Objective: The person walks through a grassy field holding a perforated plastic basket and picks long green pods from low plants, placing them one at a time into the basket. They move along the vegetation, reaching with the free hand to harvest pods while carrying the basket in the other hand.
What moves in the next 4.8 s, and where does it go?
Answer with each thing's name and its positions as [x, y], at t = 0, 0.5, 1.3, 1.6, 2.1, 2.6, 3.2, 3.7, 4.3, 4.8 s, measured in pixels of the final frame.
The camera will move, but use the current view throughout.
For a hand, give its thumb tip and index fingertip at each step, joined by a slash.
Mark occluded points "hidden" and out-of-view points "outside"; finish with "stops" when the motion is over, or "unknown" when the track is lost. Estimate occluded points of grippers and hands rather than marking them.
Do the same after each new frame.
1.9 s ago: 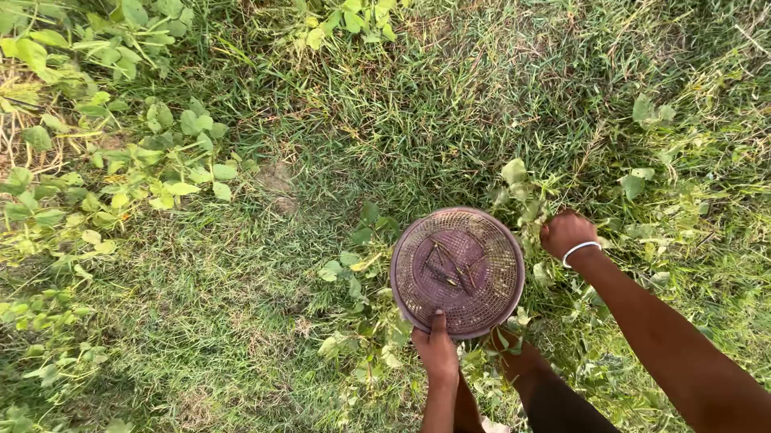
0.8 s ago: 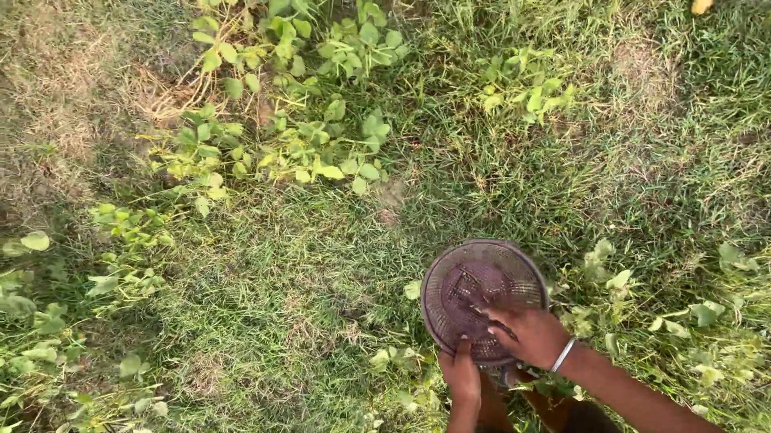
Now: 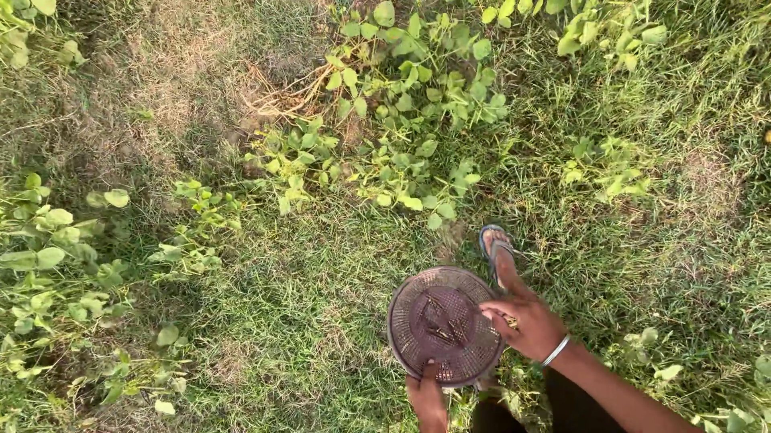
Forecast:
purple perforated plastic basket: [446, 327] [462, 247] [437, 140] [381, 130] [377, 88] [391, 65] [371, 79] [364, 87] stops
left hand: [431, 363]/[425, 365] [451, 275]/[450, 276] [411, 168]/[410, 179] [357, 152]/[358, 159] [365, 108]/[364, 120] [382, 80]/[384, 98] [362, 89]/[365, 108] [358, 105]/[368, 111] [353, 104]/[364, 107] [357, 109]/[366, 110]
right hand: [490, 317]/[481, 303] [495, 177]/[490, 174] [444, 26]/[443, 34] [433, 27]/[434, 32] outside/[449, 11] outside [417, 23]/[417, 29] [435, 41]/[432, 48] [418, 20]/[428, 26] [420, 27]/[420, 35]

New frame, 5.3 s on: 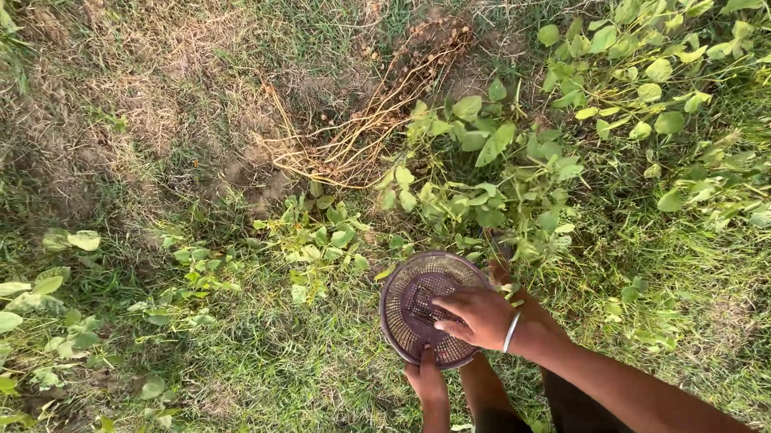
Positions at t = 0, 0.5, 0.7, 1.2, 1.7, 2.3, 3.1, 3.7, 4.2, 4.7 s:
purple perforated plastic basket: [436, 310] [427, 317] [426, 319] [422, 319] [408, 317] [399, 319] [405, 317] [410, 302] stops
left hand: [427, 347]/[434, 343] [414, 353]/[427, 356] [413, 355]/[421, 358] [412, 357]/[422, 360] [399, 357]/[411, 364] [391, 357]/[402, 365] [391, 355]/[403, 368] [399, 340]/[411, 352] stops
right hand: [440, 331]/[433, 307] [448, 239]/[451, 235] [443, 228]/[444, 235] [472, 243]/[471, 254] [438, 275]/[437, 283] [419, 212]/[422, 215] [411, 299]/[408, 308] [405, 144]/[409, 151] [415, 171]/[414, 175] [417, 295]/[415, 288]

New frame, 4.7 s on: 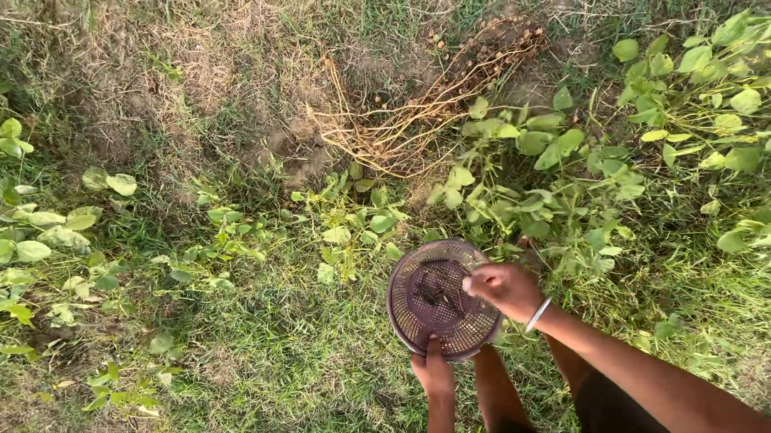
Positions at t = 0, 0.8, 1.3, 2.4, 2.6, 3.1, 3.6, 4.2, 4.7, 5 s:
purple perforated plastic basket: [446, 300] [417, 301] [439, 300] [473, 286] [474, 282] [482, 278] [495, 280] [508, 340] [661, 368] [763, 365]
left hand: [433, 338]/[444, 345] [409, 339]/[414, 332] [426, 334]/[432, 336] [460, 321]/[468, 329] [461, 317]/[470, 323] [470, 311]/[475, 313] [482, 318]/[487, 321] [489, 388]/[474, 374] [623, 410]/[592, 384] [730, 394]/[698, 362]
right hand: [470, 288]/[467, 282] [501, 267]/[490, 254] [503, 278]/[505, 276] [550, 249]/[538, 246] [567, 241]/[565, 230] [575, 239]/[579, 238] [587, 250]/[584, 242] outside/[593, 425] outside outside

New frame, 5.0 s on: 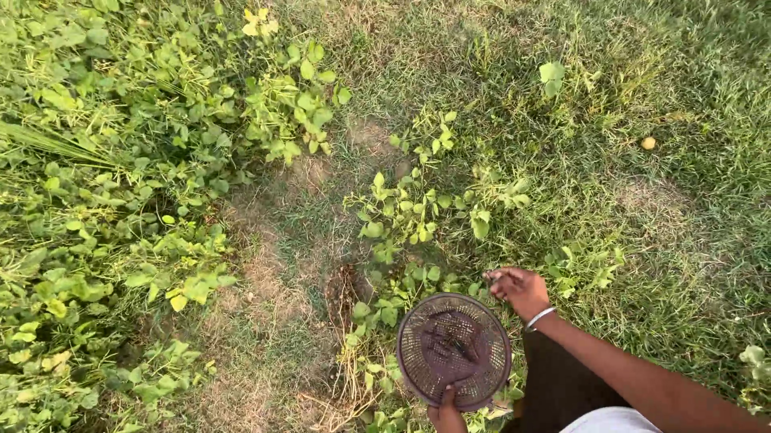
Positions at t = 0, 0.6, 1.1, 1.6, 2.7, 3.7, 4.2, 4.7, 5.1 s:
purple perforated plastic basket: [454, 351] [463, 284] [486, 257] [485, 234] [472, 218] [466, 228] [456, 239] [457, 233] [467, 229]
left hand: [448, 386]/[442, 381] [457, 301]/[448, 309] [476, 270]/[471, 281] [480, 252]/[481, 257] [456, 238]/[458, 238] [459, 243]/[459, 252] [451, 254]/[446, 266] [453, 248]/[453, 254] [460, 246]/[458, 255]
right hand: [498, 279]/[491, 274] [499, 212]/[502, 220] [507, 199]/[499, 205] [519, 165]/[516, 167] [479, 187]/[480, 184] [502, 184]/[498, 181] [501, 183]/[504, 179] [501, 180]/[507, 182] [512, 174]/[518, 182]

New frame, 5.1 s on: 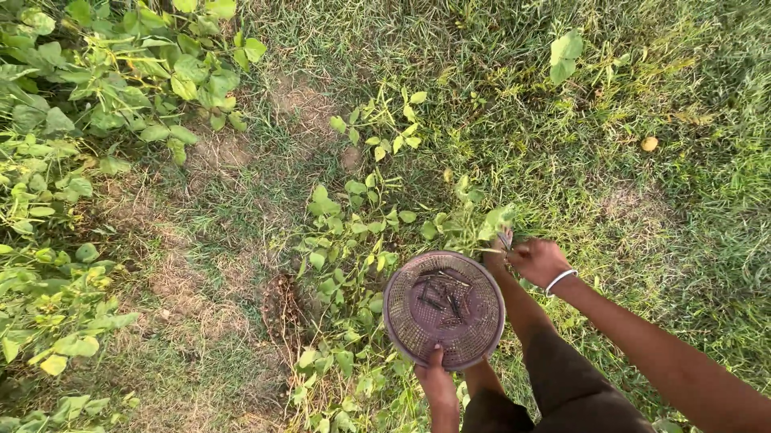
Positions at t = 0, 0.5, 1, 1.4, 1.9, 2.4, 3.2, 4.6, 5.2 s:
purple perforated plastic basket: [443, 310] [437, 320] [429, 336] [422, 335] [422, 335] [417, 344] [416, 343] [419, 331] [433, 328]
long thin bean pod: hidden hidden hidden hidden hidden [465, 238] hidden [454, 296] hidden
left hand: [436, 347]/[431, 347] [432, 357]/[433, 350] [426, 374]/[431, 371] [419, 375]/[419, 378] [419, 374]/[424, 369] [416, 383]/[423, 380] [411, 382]/[416, 375] [414, 371]/[425, 379] [423, 365]/[428, 360]
right hand: [513, 254]/[519, 263] [456, 336]/[459, 330] [456, 258]/[442, 237] [462, 251]/[460, 242] [460, 265]/[451, 246] [462, 253]/[465, 251] [454, 264]/[450, 249] [443, 304]/[445, 301] [451, 269]/[444, 273]

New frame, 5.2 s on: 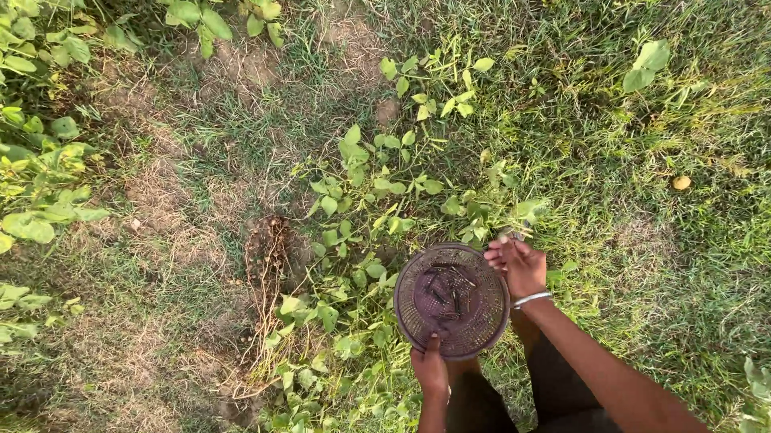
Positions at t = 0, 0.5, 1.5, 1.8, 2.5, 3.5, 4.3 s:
purple perforated plastic basket: [452, 302] [438, 297] [451, 290] [451, 272] [464, 254] [454, 273] [450, 282]
left hand: [433, 336]/[438, 333] [426, 327]/[429, 326] [438, 318]/[442, 318] [439, 302]/[445, 306] [452, 280]/[456, 282] [445, 302]/[449, 300] [438, 309]/[444, 310]
right hand: [504, 241]/[493, 244] [509, 208]/[487, 202] [475, 291]/[471, 278] [526, 211]/[523, 203] [514, 212]/[506, 210] [499, 256]/[495, 244] [510, 252]/[505, 255]

